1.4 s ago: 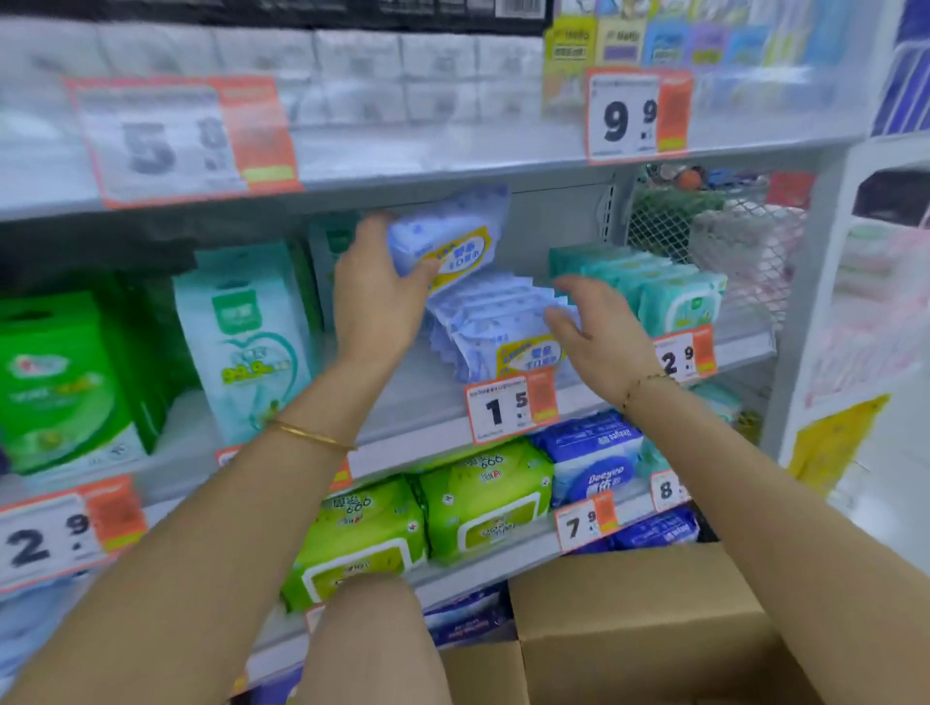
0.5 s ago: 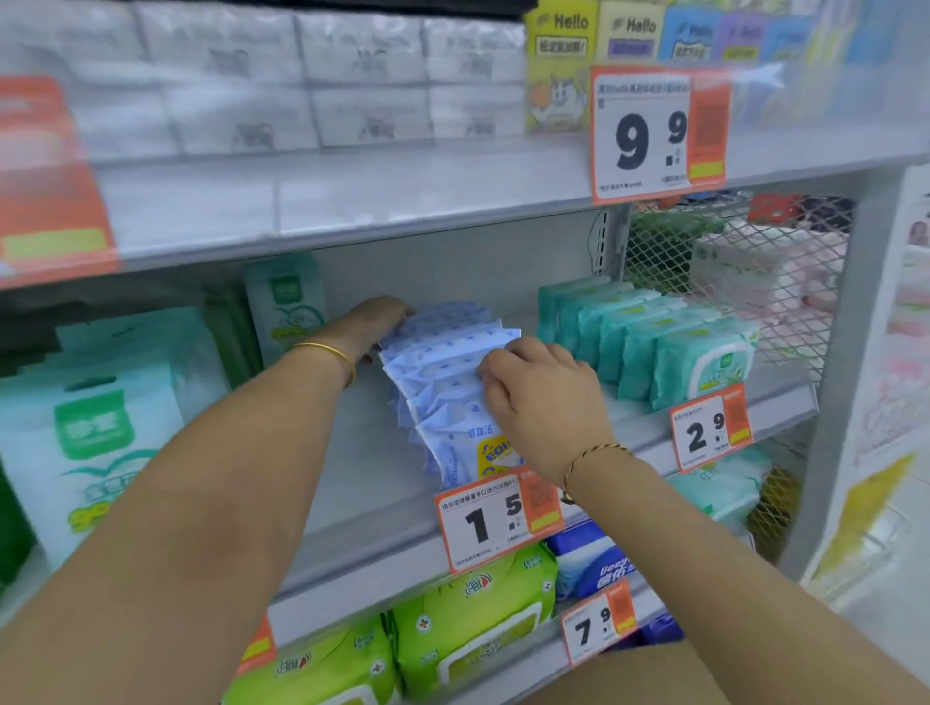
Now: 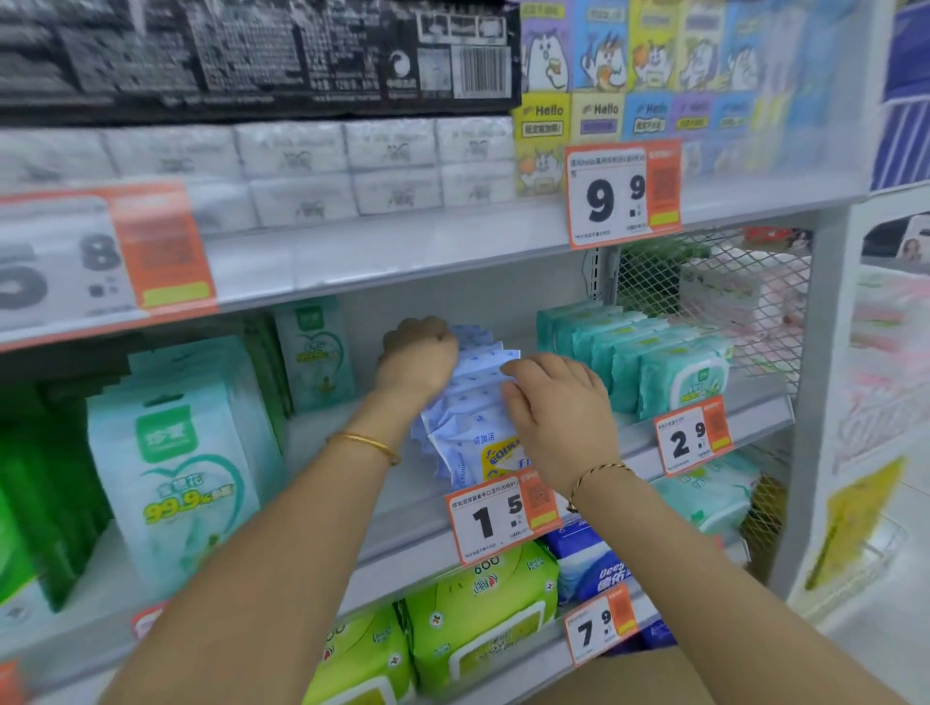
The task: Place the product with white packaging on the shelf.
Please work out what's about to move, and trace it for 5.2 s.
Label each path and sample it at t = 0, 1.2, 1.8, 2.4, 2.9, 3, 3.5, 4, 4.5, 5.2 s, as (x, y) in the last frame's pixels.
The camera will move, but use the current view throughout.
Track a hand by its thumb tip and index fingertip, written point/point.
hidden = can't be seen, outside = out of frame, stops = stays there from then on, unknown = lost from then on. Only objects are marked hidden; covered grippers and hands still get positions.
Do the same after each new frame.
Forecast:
light blue wipes pack with yellow label: hidden outside outside outside outside (632, 702) (456, 339) (428, 301) (443, 329) hidden
left hand: (438, 339)/(440, 346) outside outside outside outside/(581, 666) outside/(578, 628) (434, 360)/(424, 329) (402, 307)/(393, 292) (398, 344)/(403, 353) outside
right hand: (509, 380)/(507, 382) outside outside (721, 696)/outside outside outside/(637, 632) (536, 367)/(507, 293) (477, 368)/(483, 352) (479, 361)/(487, 349) outside

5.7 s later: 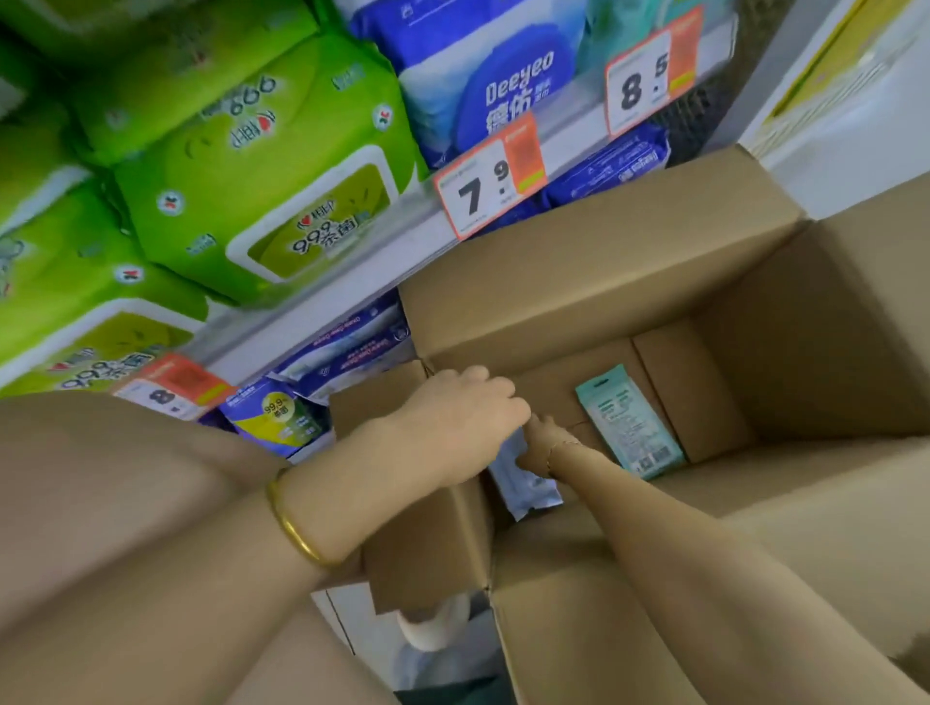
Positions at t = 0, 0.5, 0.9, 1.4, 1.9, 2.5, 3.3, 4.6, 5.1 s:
light blue wipes pack with yellow label: (523, 477) (508, 481) (502, 479) (506, 461) (531, 355) hidden hidden hidden hidden
left hand: (494, 417)/(518, 408) (482, 414)/(511, 400) (485, 409)/(503, 397) (480, 413)/(489, 394) (532, 358)/(549, 335) unknown
right hand: (520, 453)/(527, 414) (500, 481)/(523, 469) (508, 482)/(530, 477) (501, 450)/(514, 460) (622, 265)/(600, 349) unknown

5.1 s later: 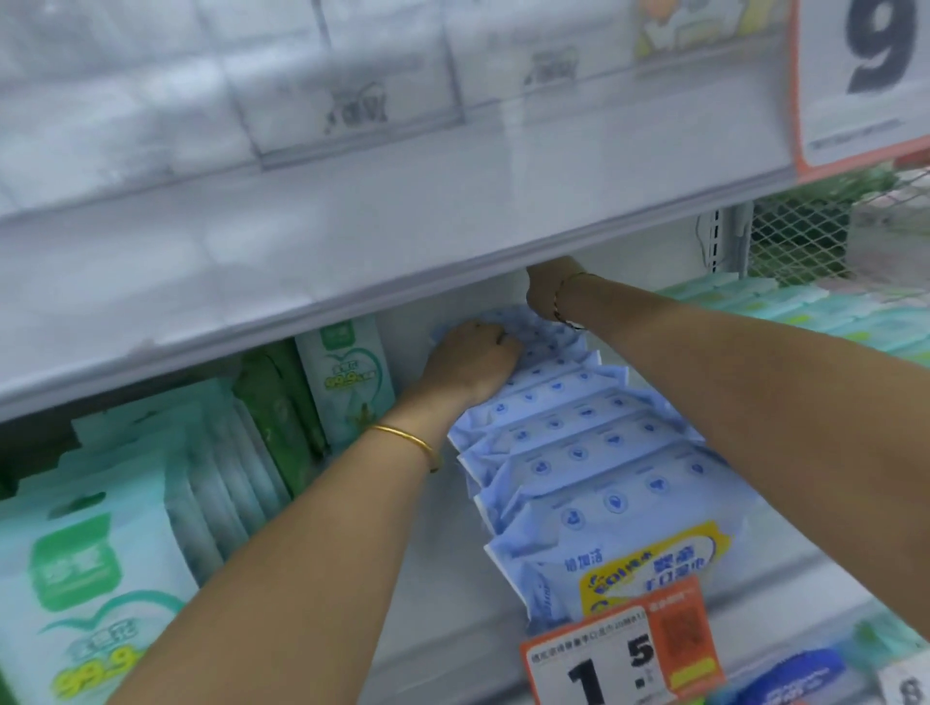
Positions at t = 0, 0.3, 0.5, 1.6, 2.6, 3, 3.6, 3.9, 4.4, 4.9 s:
teal and white wipes pouch: hidden hidden hidden outside outside outside (301, 420) (335, 379) (336, 363) (329, 364)
left hand: (496, 333)/(489, 357) (436, 370)/(444, 377) (448, 406)/(466, 418) outside outside outside (123, 625)/(111, 514) (116, 577)/(101, 491) (119, 566)/(126, 484) (112, 587)/(37, 487)

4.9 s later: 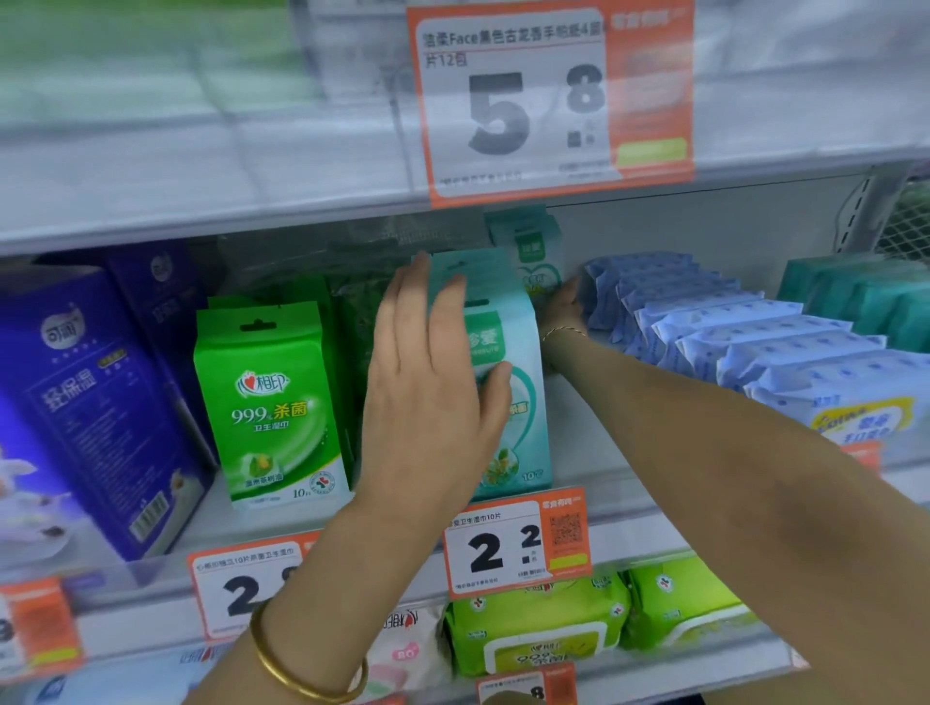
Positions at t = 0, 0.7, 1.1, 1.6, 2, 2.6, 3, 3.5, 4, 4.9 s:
left hand: (491, 361)/(449, 284) (395, 322)/(443, 339) (391, 308)/(450, 321) (387, 282)/(428, 312) (446, 190)/(459, 237) (442, 283)/(482, 293) (400, 301)/(467, 314) (262, 412)/(248, 358) (203, 360)/(230, 366) (225, 395)/(241, 378)
right hand: (535, 314)/(579, 284) (548, 298)/(500, 326) (539, 288)/(477, 315) (546, 279)/(505, 303) (532, 275)/(495, 297) (527, 298)/(520, 287) (529, 310)/(523, 298) (420, 390)/(404, 314) (268, 397)/(321, 359) (289, 458)/(325, 381)

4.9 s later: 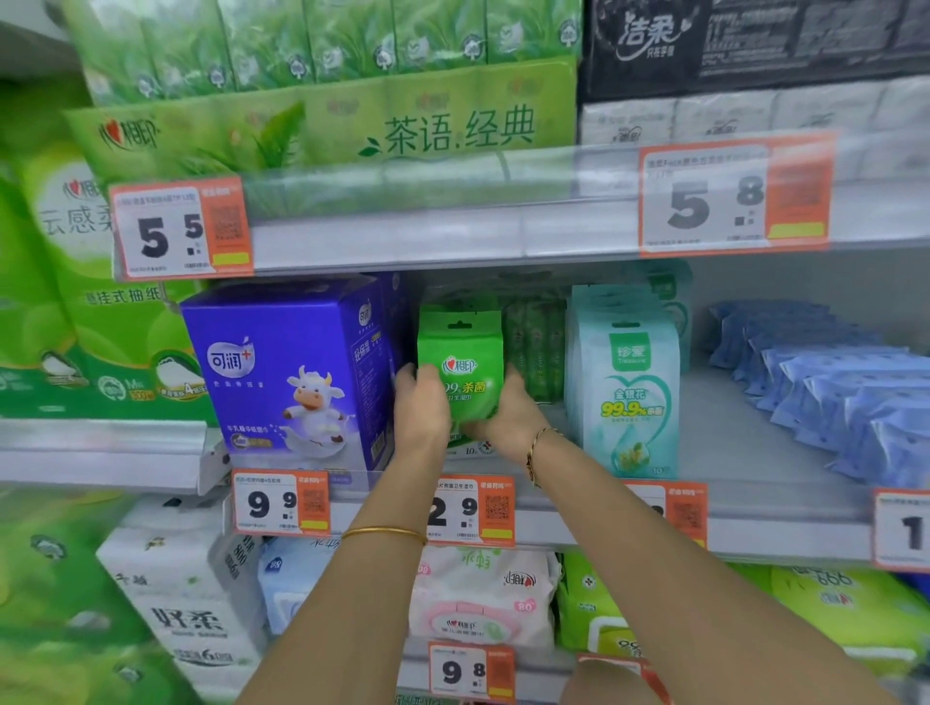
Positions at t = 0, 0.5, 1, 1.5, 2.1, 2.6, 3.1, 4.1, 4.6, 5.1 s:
left hand: (429, 372)/(434, 363) (478, 427)/(455, 361) outside/(906, 385) (929, 429)/(926, 384) (872, 389)/(901, 381) (857, 356)/(843, 369) (831, 320)/(840, 312) (805, 311)/(796, 300) (846, 319)/(827, 310) (835, 298)/(810, 327)
right hand: (460, 426)/(487, 375) (493, 432)/(506, 376) outside outside outside (876, 365)/(852, 369) (865, 352)/(837, 352) (865, 353)/(853, 353) (865, 352)/(852, 349) (857, 351)/(846, 339)

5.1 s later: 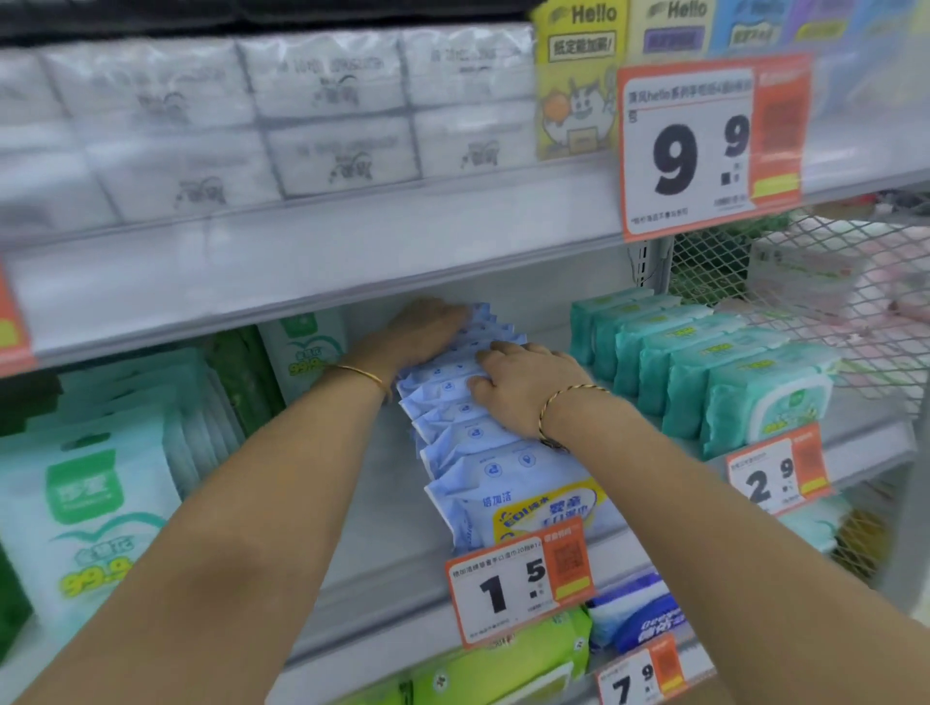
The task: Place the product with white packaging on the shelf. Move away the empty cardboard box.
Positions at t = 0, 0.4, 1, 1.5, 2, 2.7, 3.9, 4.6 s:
left hand: (470, 305)/(468, 335) (435, 401)/(462, 398) (427, 386)/(402, 377) (633, 336)/(629, 329) (657, 296)/(622, 303) (743, 328)/(722, 353) outside outside
right hand: (470, 371)/(477, 352) (599, 370)/(595, 390) (611, 386)/(603, 372) (780, 353)/(763, 333) (755, 342)/(726, 348) outside/(910, 392) outside unknown

